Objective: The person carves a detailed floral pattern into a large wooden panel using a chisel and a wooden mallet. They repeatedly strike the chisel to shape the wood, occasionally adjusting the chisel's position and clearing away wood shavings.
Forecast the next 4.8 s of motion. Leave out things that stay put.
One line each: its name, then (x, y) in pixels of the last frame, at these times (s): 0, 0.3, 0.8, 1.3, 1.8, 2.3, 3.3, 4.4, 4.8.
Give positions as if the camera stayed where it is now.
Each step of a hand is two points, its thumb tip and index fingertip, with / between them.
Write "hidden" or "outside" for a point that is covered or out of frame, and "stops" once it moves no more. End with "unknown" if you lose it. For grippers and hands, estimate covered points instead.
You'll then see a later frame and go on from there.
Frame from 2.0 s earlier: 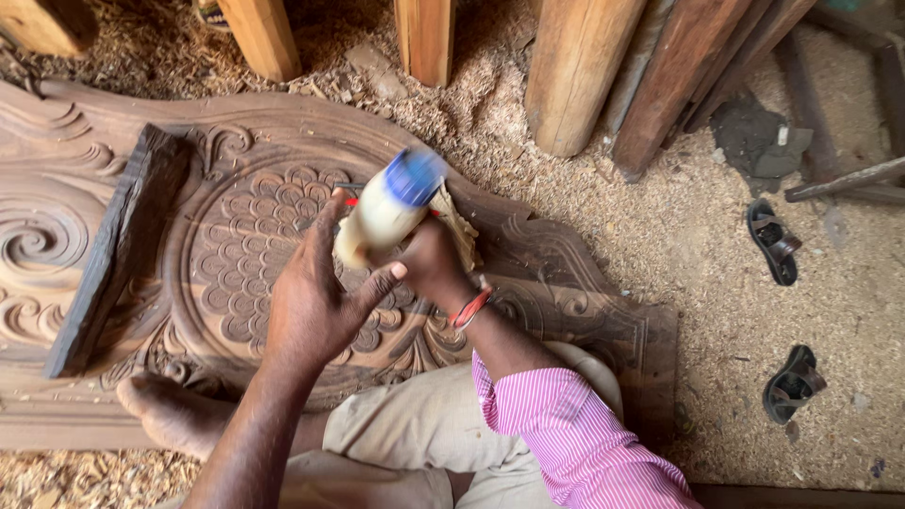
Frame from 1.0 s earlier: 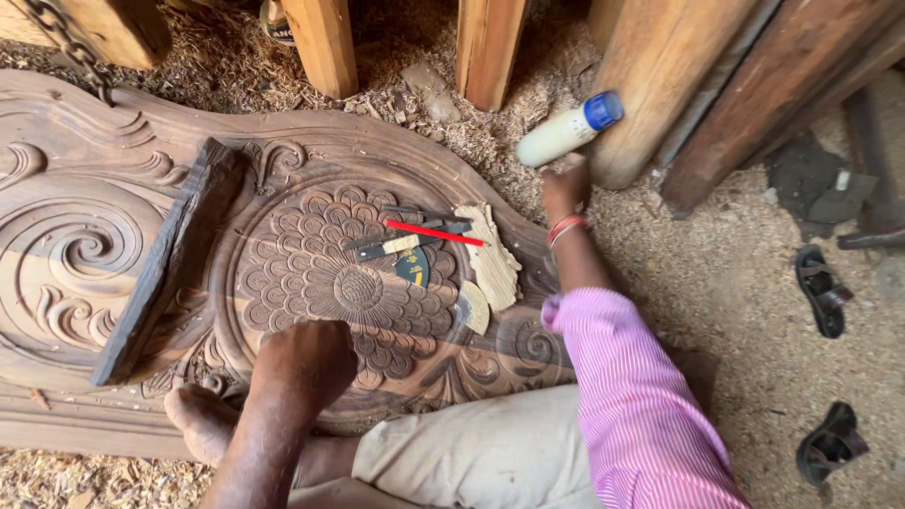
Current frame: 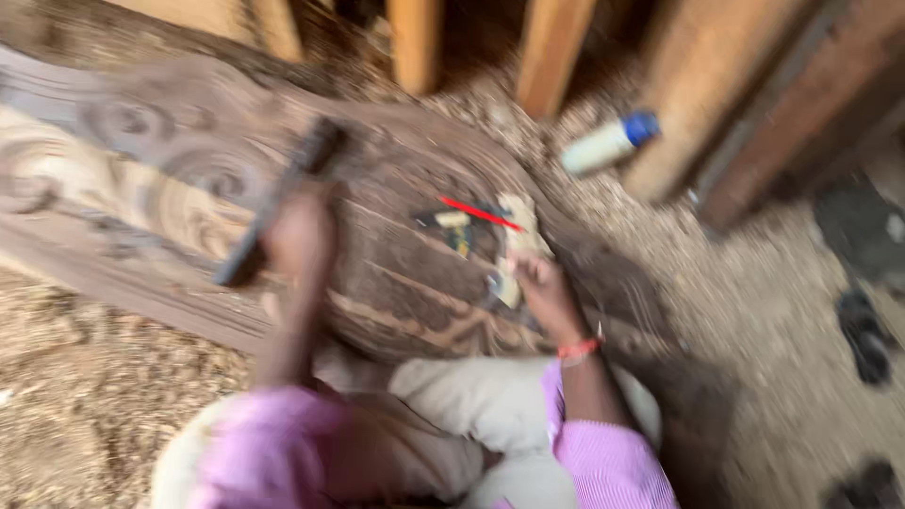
long dark wooden mallet: (283, 198) (309, 162) (475, 178) (617, 255) (619, 262) (579, 275) (569, 281) (568, 296) (543, 277)
thin metal chisel: hidden hidden hidden (514, 236) (469, 276) (490, 285) (499, 295) (501, 281) (505, 285)
left hand: (322, 198)/(320, 213) (296, 218)/(261, 208) (439, 231)/(440, 217) (507, 250)/(511, 257) (473, 275)/(470, 270) (488, 287)/(487, 283) (493, 295)/(491, 299) (489, 293)/(491, 284) (495, 297)/(493, 287)
right hand: (511, 268)/(506, 260) (527, 253)/(522, 245) (501, 244)/(494, 217) (590, 296)/(607, 257) (589, 287)/(616, 238) (561, 327)/(590, 271) (542, 358)/(587, 308) (542, 368)/(584, 320) (532, 362)/(568, 305)

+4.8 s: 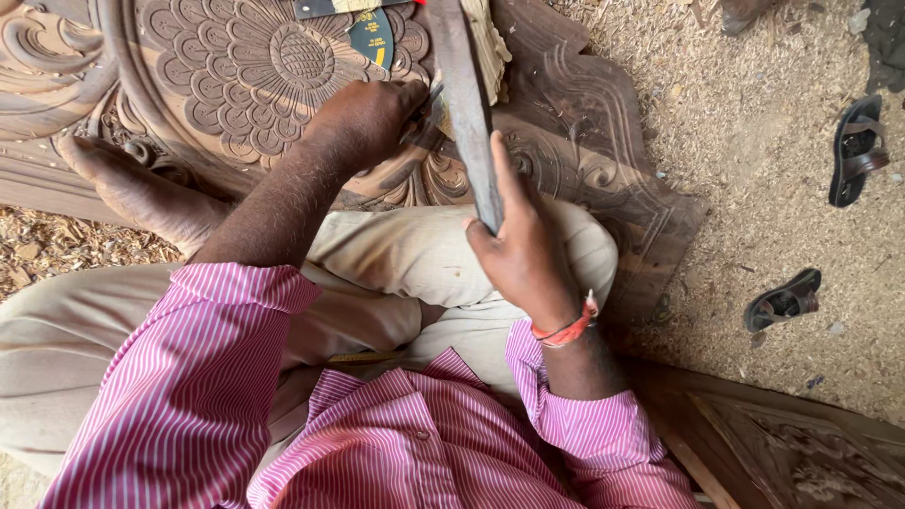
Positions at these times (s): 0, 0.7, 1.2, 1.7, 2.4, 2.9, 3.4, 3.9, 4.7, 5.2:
long dark wooden mallet: (464, 106) (466, 125) (504, 152) (525, 148) (503, 146) (454, 138) (361, 115) (467, 107) (481, 139) (449, 162)
thin metal chisel: (426, 99) (421, 124) (435, 134) (333, 60) (298, 71) (319, 79) (330, 87) (325, 84) (400, 122) (408, 141)
left hand: (415, 121)/(410, 105) (408, 134)/(415, 121) (413, 141)/(430, 134) (334, 99)/(328, 81) (308, 93)/(295, 83) (319, 98)/(307, 90) (328, 107)/(310, 95) (331, 107)/(318, 94) (378, 124)/(392, 117) (379, 135)/(394, 133)
right hand: (474, 219)/(513, 128) (457, 228)/(507, 140) (459, 238)/(518, 165) (497, 215)/(543, 151) (478, 219)/(525, 149) (438, 238)/(485, 151) (398, 222)/(395, 132) (452, 187)/(486, 103) (442, 224)/(501, 161) (413, 233)/(475, 171)

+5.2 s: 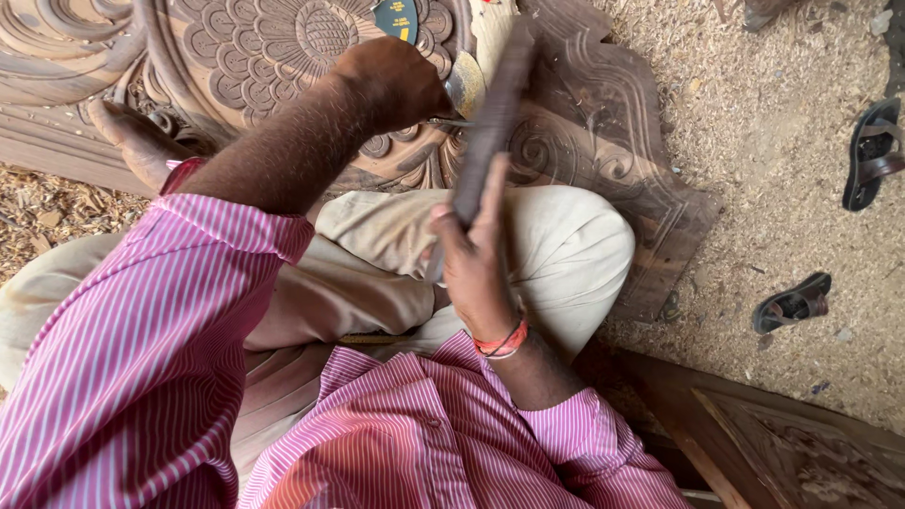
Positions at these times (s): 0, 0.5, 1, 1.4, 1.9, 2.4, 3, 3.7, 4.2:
long dark wooden mallet: (489, 141) (500, 139) (487, 146) (531, 131) (521, 115) (528, 62) (475, 197) (452, 198) (454, 203)
thin metal chisel: (445, 122) (444, 125) (439, 131) (420, 83) (423, 87) (404, 102) (382, 120) (376, 122) (373, 119)
left hand: (419, 112)/(432, 113) (425, 112)/(433, 113) (420, 115)/(439, 122) (397, 89)/(411, 77) (411, 95)/(414, 83) (417, 135)/(407, 98) (407, 174)/(413, 138) (384, 174)/(413, 134) (375, 183)/(415, 127)
right hand: (448, 206)/(512, 153) (439, 214)/(510, 164) (445, 214)/(507, 163) (488, 190)/(542, 148) (475, 188)/(535, 140) (471, 178)/(552, 116) (526, 134)/(527, 128) (514, 131)/(500, 119) (508, 131)/(497, 117)

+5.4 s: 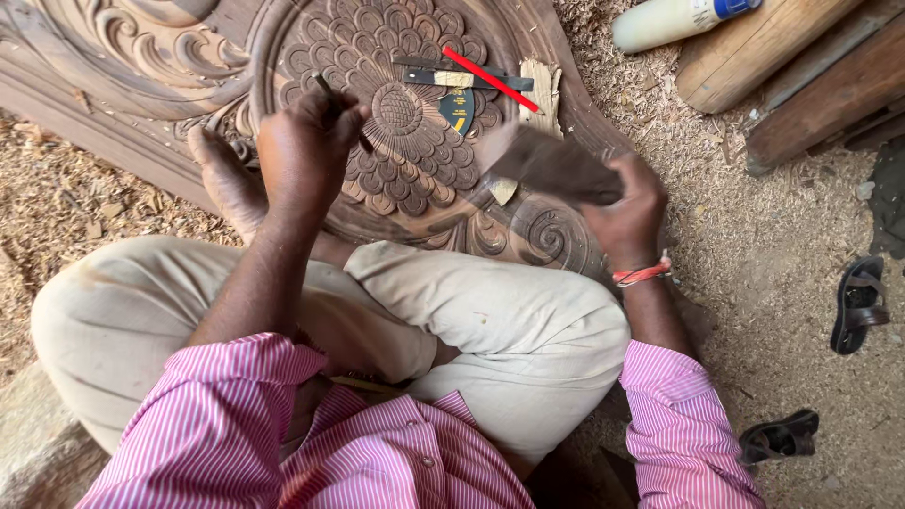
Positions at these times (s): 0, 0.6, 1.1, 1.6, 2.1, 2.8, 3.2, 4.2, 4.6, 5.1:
long dark wooden mallet: (552, 167) (597, 111) (491, 107) (423, 114) (417, 119) (427, 116) (424, 120) (481, 122) (502, 123) (549, 177)
thin metal chisel: (342, 112) (382, 136) (381, 123) (381, 131) (380, 135) (385, 141) (384, 136) (388, 128) (369, 102) (453, 152)
left hand: (364, 108)/(351, 107) (392, 137)/(379, 137) (385, 133)/(378, 131) (381, 139)/(376, 137) (382, 145)/(379, 139) (381, 146)/(379, 142) (387, 142)/(380, 139) (387, 144)/(382, 140) (375, 112)/(364, 109) (441, 166)/(446, 150)
right hand: (578, 181)/(604, 171) (541, 154)/(544, 155) (480, 171)/(509, 155) (460, 174)/(490, 155) (458, 175)/(485, 156) (462, 173)/(488, 149) (461, 177)/(483, 154) (478, 170)/(504, 136) (486, 162)/(510, 142) (521, 194)/(542, 143)

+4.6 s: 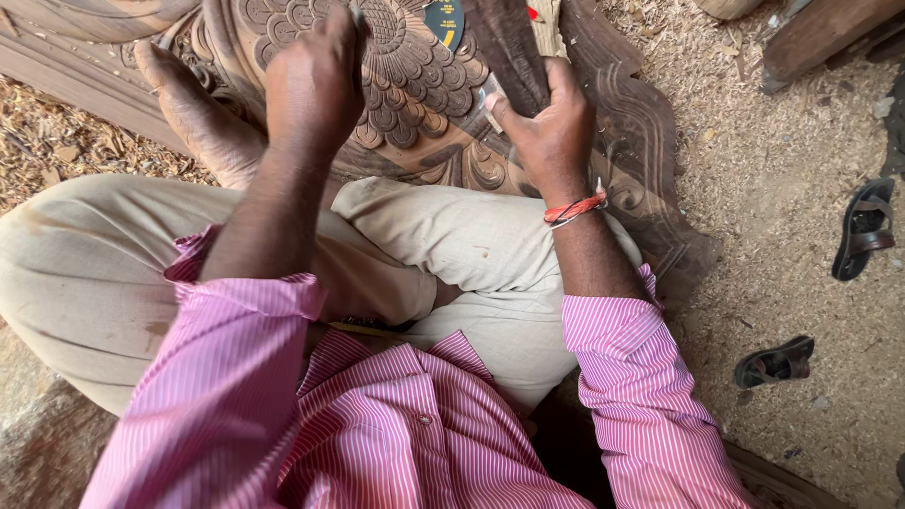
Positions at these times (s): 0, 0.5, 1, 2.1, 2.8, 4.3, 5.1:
long dark wooden mallet: (509, 49) (565, 109) (557, 127) (538, 137) (497, 168) outside (584, 204)
thin metal chisel: (356, 28) (450, 88) (468, 86) (461, 123) (451, 148) (213, 291) (296, 133)
left hand: (363, 40)/(351, 37) (438, 104)/(443, 86) (452, 103)/(453, 94) (450, 123)/(455, 119) (455, 138)/(448, 139) (226, 285)/(213, 266) (315, 136)/(293, 125)
right hand: (491, 97)/(518, 72) (536, 129)/(556, 70) (527, 164)/(587, 101) (502, 182)/(556, 132) (469, 208)/(520, 168) outside/(816, 467) (522, 328)/(551, 243)

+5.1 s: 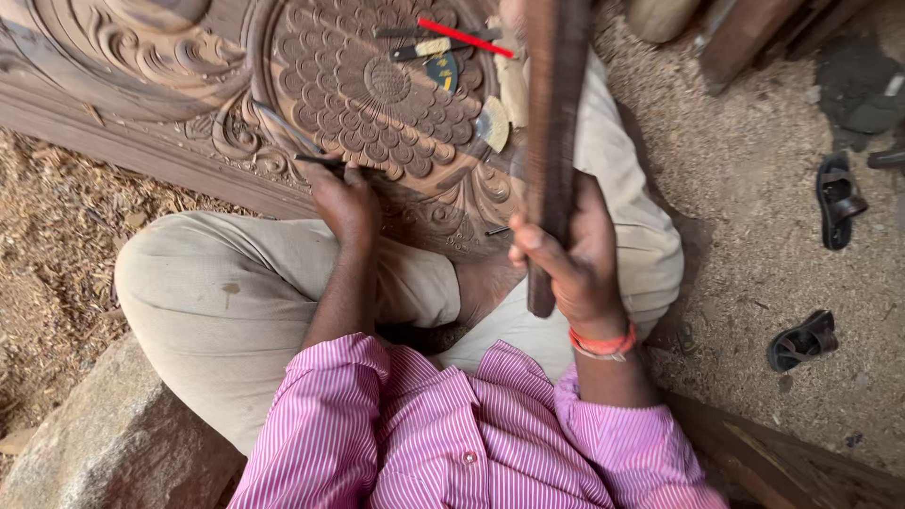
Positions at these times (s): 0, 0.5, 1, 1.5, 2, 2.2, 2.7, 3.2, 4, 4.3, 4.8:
long dark wooden mallet: (554, 134) (276, 86) (326, 121) (293, 107) (315, 140) (308, 143) (322, 153) (426, 115) (510, 149) (503, 139) (488, 152)
thin metal chisel: (337, 164) (339, 151) (360, 159) (345, 154) (350, 168) (350, 170) (353, 176) (330, 128) (423, 132) (424, 132) hidden
left hand: (351, 164)/(333, 158) (360, 158)/(340, 154) (365, 156)/(339, 148) (365, 163)/(337, 154) (366, 163)/(336, 159) (368, 163)/(342, 162) (368, 165)/(349, 173) (347, 123)/(344, 126) (407, 138)/(406, 129) (403, 140)/(406, 133) unknown
right hand: (526, 230)/(540, 177) (382, 142)/(359, 58) (375, 119)/(327, 77) (352, 116)/(320, 75) (356, 116)/(317, 91) (365, 126)/(323, 98) (381, 131)/(339, 117) (434, 156)/(439, 101) (496, 167)/(531, 118) (492, 163)/(519, 110) (481, 182)/(511, 126)

